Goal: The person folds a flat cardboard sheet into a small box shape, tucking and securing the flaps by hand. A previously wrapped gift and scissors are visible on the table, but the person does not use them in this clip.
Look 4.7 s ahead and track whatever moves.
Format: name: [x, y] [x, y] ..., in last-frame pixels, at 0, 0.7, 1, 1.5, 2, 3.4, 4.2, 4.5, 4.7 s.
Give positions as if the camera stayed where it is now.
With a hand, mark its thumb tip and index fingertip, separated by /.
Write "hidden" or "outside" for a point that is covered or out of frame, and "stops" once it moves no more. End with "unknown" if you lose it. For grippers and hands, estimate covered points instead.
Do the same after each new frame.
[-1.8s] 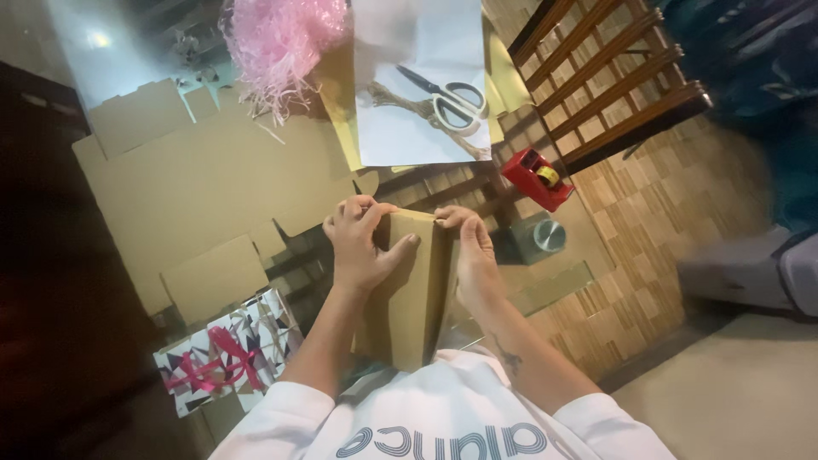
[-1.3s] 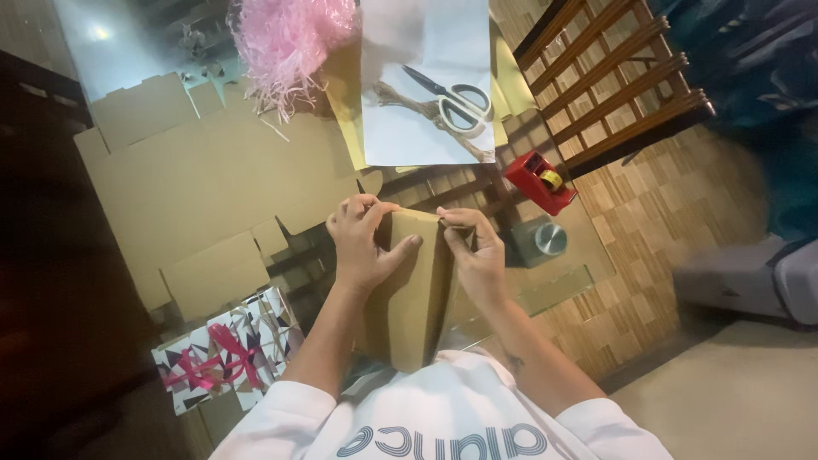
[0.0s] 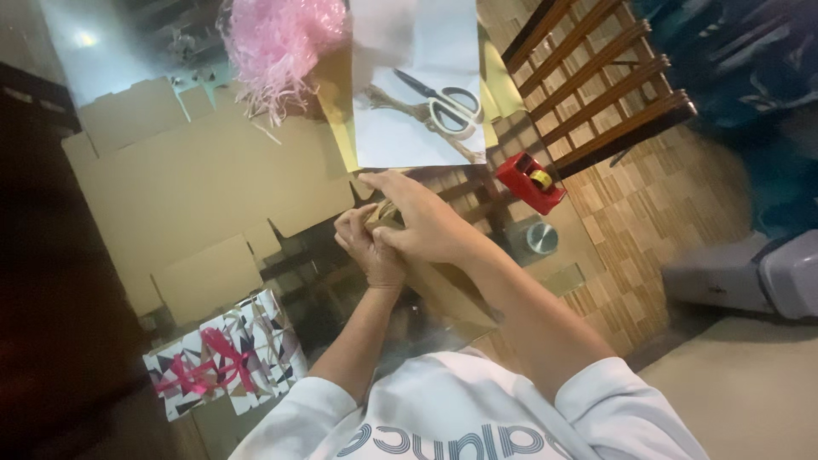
folded brown cardboard box: [435, 281] [438, 302] [437, 313] [434, 297] [445, 276] [454, 267] stops
left hand: [382, 226]/[374, 208] [389, 247]/[381, 227] [380, 246]/[380, 228] [383, 239]/[378, 230] [384, 238]/[375, 220] [397, 236]/[379, 221] stops
right hand: [383, 233]/[364, 173] [400, 264]/[408, 209] [402, 255]/[404, 220] [401, 242]/[394, 211] [398, 242]/[390, 206] [400, 236]/[387, 202] [406, 232]/[387, 200] [402, 207]/[392, 193] [389, 217]/[379, 205]

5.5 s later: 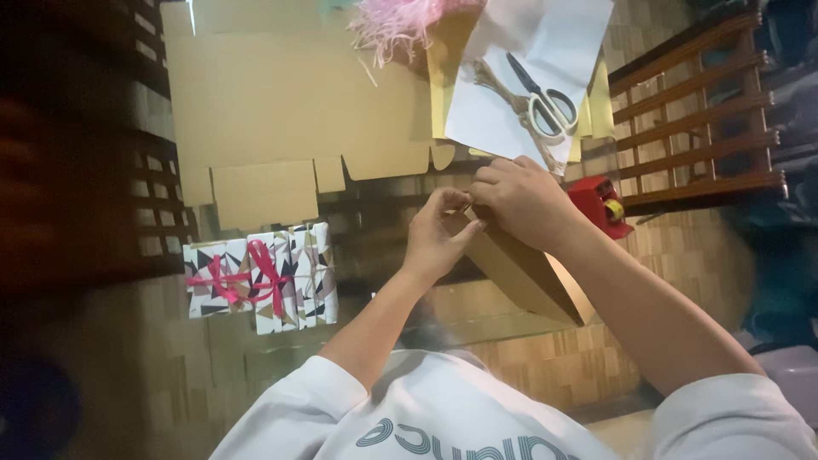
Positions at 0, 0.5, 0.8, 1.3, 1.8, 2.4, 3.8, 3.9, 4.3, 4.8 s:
folded brown cardboard box: [527, 266] [527, 264] [526, 265] [525, 265] [521, 259] [516, 257] [538, 255] stops
right hand: [490, 213]/[479, 203] [489, 214]/[474, 202] [483, 210]/[471, 196] [482, 214]/[465, 200] [475, 208]/[461, 185] [482, 188]/[471, 203] [485, 217]/[487, 209] [484, 218]/[487, 208] [488, 215]/[494, 203] [480, 226]/[491, 211]

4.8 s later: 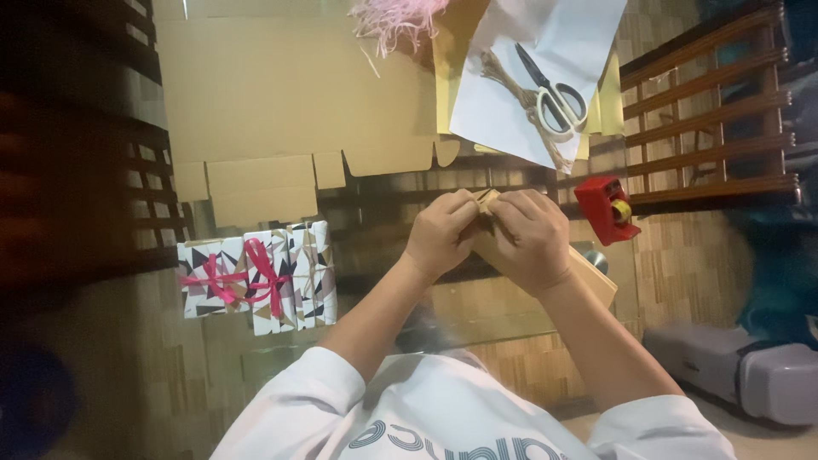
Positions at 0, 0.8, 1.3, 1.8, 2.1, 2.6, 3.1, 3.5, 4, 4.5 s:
folded brown cardboard box: [543, 256] [542, 258] [523, 247] [532, 249] [526, 253] stops
left hand: [474, 227]/[472, 213] [482, 218]/[486, 185] [485, 213]/[485, 181] [491, 220]/[486, 188] [488, 223]/[480, 191] [488, 223]/[478, 189] [489, 223]/[476, 195] [486, 222]/[478, 193] [488, 223]/[477, 191] [488, 229]/[478, 191]
right hand: [480, 228]/[492, 212] [474, 229]/[487, 214] [505, 187]/[506, 182] [496, 199]/[493, 186] [488, 220]/[480, 203] [489, 216]/[479, 209] [485, 210]/[475, 198] [483, 215]/[486, 211] [489, 219]/[477, 214] [481, 202]/[471, 193]

